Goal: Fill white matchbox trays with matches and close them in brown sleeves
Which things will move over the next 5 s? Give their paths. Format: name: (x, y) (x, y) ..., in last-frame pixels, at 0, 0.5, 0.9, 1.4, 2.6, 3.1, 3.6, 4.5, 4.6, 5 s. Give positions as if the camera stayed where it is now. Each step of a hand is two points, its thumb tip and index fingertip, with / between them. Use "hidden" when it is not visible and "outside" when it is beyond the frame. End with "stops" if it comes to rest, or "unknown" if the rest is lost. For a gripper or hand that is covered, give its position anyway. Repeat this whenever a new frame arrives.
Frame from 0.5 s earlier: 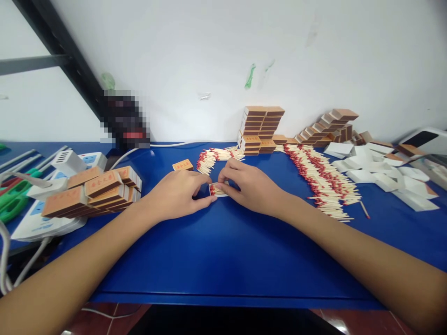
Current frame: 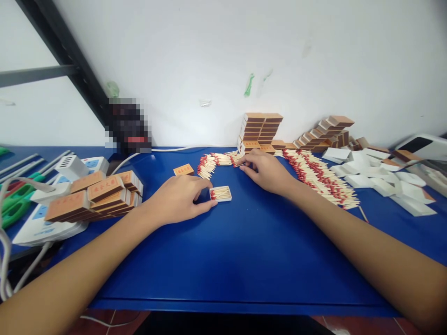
red-tipped wooden matchstick: hidden (240, 168) (243, 168) (240, 169) (221, 190) hidden hidden hidden hidden hidden
red-tipped wooden matchstick: hidden hidden hidden hidden hidden (226, 173) (219, 191) hidden hidden hidden
right hand: (242, 166)/(238, 167) (246, 166)/(246, 167) (255, 165)/(254, 170) (246, 165)/(248, 170) (228, 183)/(226, 186) (232, 171)/(233, 174) (228, 187)/(228, 193) (228, 171)/(225, 168) (229, 170)/(225, 168) (230, 171)/(232, 174)

